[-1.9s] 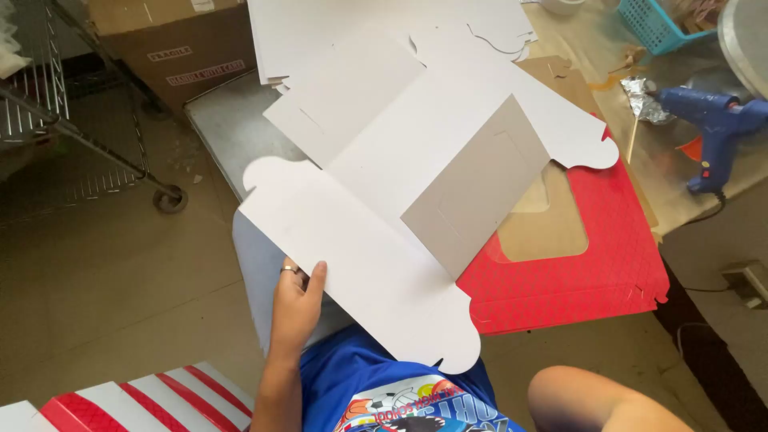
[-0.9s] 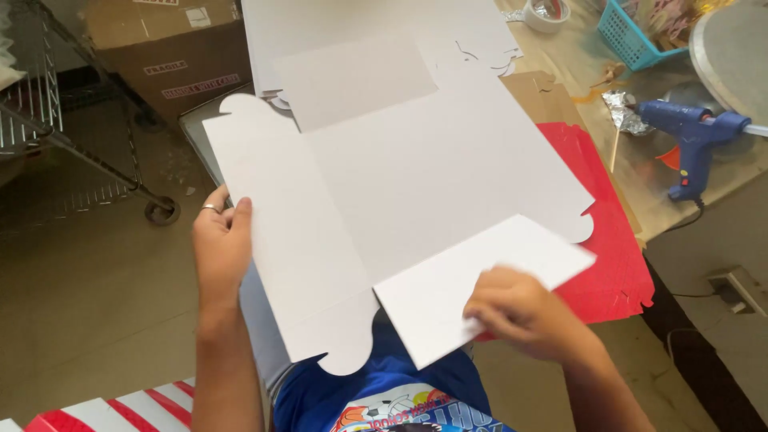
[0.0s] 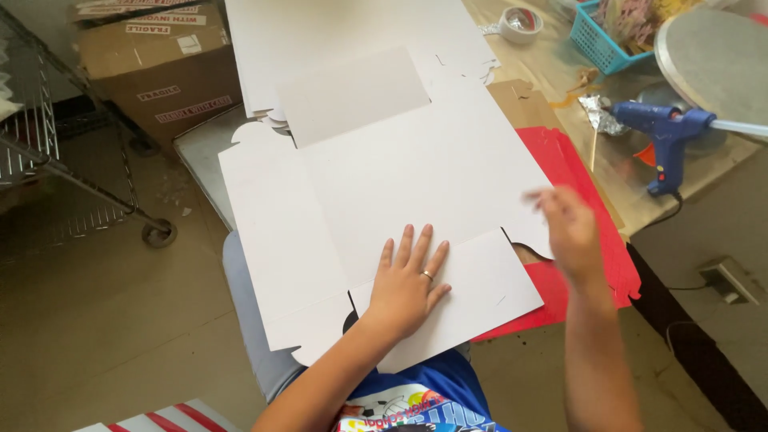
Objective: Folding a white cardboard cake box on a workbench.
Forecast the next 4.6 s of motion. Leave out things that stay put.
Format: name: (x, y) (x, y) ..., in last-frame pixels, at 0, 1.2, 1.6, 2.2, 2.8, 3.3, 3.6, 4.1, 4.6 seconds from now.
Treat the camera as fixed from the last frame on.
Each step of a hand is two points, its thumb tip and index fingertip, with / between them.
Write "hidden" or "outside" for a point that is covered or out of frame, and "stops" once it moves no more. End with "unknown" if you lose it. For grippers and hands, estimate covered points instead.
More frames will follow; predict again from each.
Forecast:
white cardboard cake box blank: (398, 192) (395, 203) (393, 203) (384, 209) (388, 206) (390, 215) (389, 216) stops
left hand: (449, 289)/(444, 243) (447, 304)/(448, 263) (444, 303)/(446, 262) (441, 307)/(442, 264) (464, 292)/(459, 238) (461, 293)/(455, 250) stops
right hand: (543, 202)/(531, 201) (535, 156)/(547, 142) (531, 152)/(511, 141) (426, 211)/(426, 172) (449, 205)/(441, 171) (550, 153)/(529, 186) (475, 186)/(488, 213) (468, 151)/(474, 174) (468, 152)/(474, 176)

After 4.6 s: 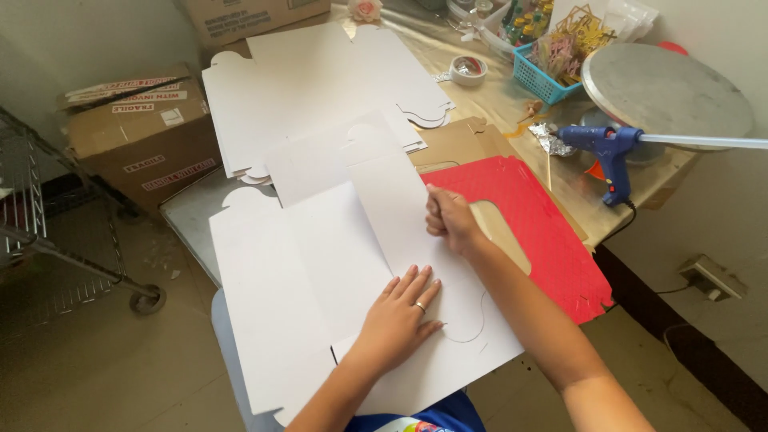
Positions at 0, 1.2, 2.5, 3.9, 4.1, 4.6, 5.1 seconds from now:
white cardboard cake box blank: (372, 252) (352, 245) (367, 259) (371, 258) (371, 259) (367, 261) (365, 263)
left hand: (438, 320)/(434, 276) (406, 291)/(388, 245) (448, 344)/(435, 295) (445, 347)/(436, 295) (446, 345)/(436, 294) (455, 272)/(432, 220) (458, 271)/(431, 220)
right hand: (432, 183)/(441, 204) (431, 260)/(443, 219) (435, 218)/(443, 245) (462, 191)/(463, 215) (420, 201)/(434, 225) (445, 195)/(450, 218) (523, 129)/(516, 164)

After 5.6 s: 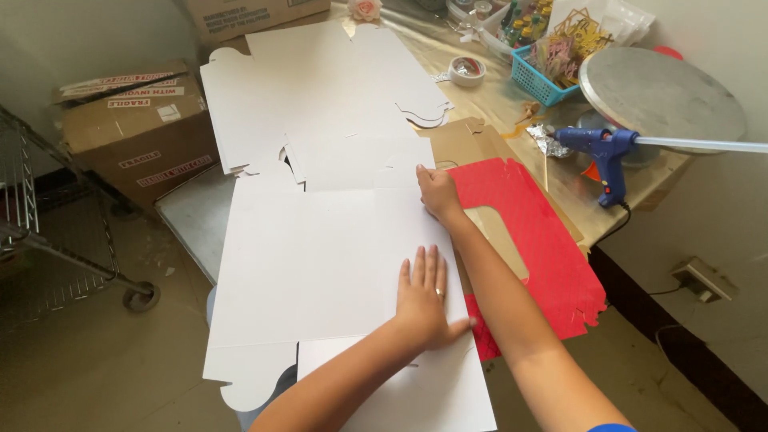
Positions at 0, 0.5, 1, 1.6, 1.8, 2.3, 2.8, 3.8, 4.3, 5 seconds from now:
white cardboard cake box blank: (366, 262) (370, 259) (374, 259) (374, 261) (374, 262) (367, 265) (362, 263) (351, 269) (357, 263) (351, 260)
left hand: (473, 329)/(442, 260) (485, 379)/(477, 308) (484, 380)/(478, 308) (484, 380)/(476, 306) (485, 382)/(476, 308) (483, 385)/(474, 310) (475, 388)/(469, 311) (468, 382)/(458, 306) (470, 384)/(462, 307) (468, 378)/(460, 306)
right hand: (419, 164)/(425, 190) (430, 158)/(438, 180) (430, 113)/(441, 142) (434, 154)/(438, 176) (446, 142)/(444, 166) (433, 148)/(431, 169) (445, 154)/(438, 176) (402, 177)/(401, 198) (409, 175)/(414, 198) (422, 167)/(421, 191)

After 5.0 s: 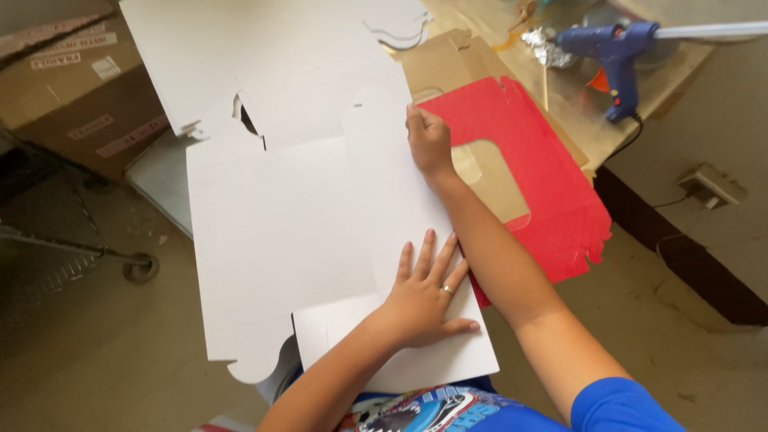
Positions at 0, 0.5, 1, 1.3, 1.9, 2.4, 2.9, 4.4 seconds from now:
white cardboard cake box blank: (346, 218) (349, 217) (356, 212) (349, 244) (347, 228) (348, 220) (359, 221) (361, 219)
left hand: (478, 326)/(466, 255) (464, 318)/(462, 261) outside/(292, 394) (184, 353)/(156, 271) (335, 272)/(299, 127) (443, 264)/(426, 195) (454, 291)/(438, 234) (453, 289)/(439, 233)
right hand: (412, 105)/(414, 134) (399, 111)/(408, 137) (403, 112)/(415, 137) (386, 134)/(396, 151) (396, 123)/(398, 142) (401, 114)/(409, 138) (428, 104)/(428, 130) (418, 102)/(422, 124)

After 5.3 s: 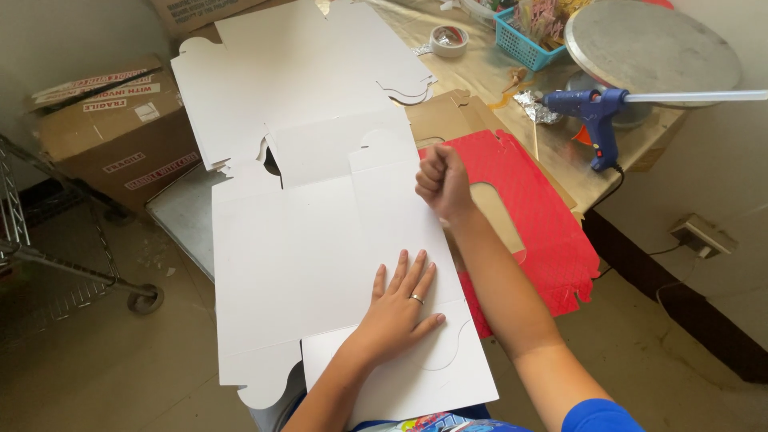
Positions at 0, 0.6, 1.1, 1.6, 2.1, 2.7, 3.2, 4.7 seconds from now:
right hand: (443, 143)/(449, 166) (446, 148)/(457, 170) (399, 191)/(419, 214) (412, 238)/(421, 240) (403, 220)/(420, 234) (401, 206)/(417, 229) (400, 206)/(417, 227) (397, 202)/(412, 225)

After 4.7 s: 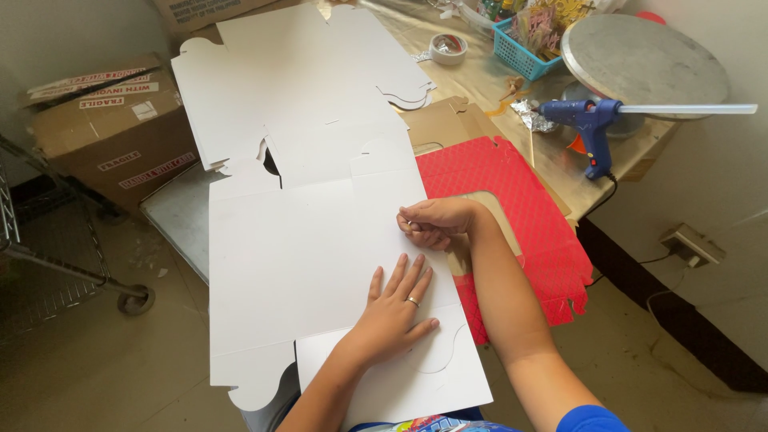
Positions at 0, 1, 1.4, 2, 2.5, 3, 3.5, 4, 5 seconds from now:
left hand: (436, 323)/(425, 269) (435, 324)/(425, 269) (435, 325)/(426, 269) (413, 286)/(384, 244) (467, 339)/(460, 286) (468, 342)/(462, 288) stops
right hand: (399, 208)/(413, 231) (400, 208)/(411, 231) (400, 207)/(410, 231) (446, 148)/(444, 156) (438, 147)/(434, 140) (473, 137)/(447, 117) (504, 137)/(468, 108) (501, 144)/(466, 112) (510, 250)/(482, 208)

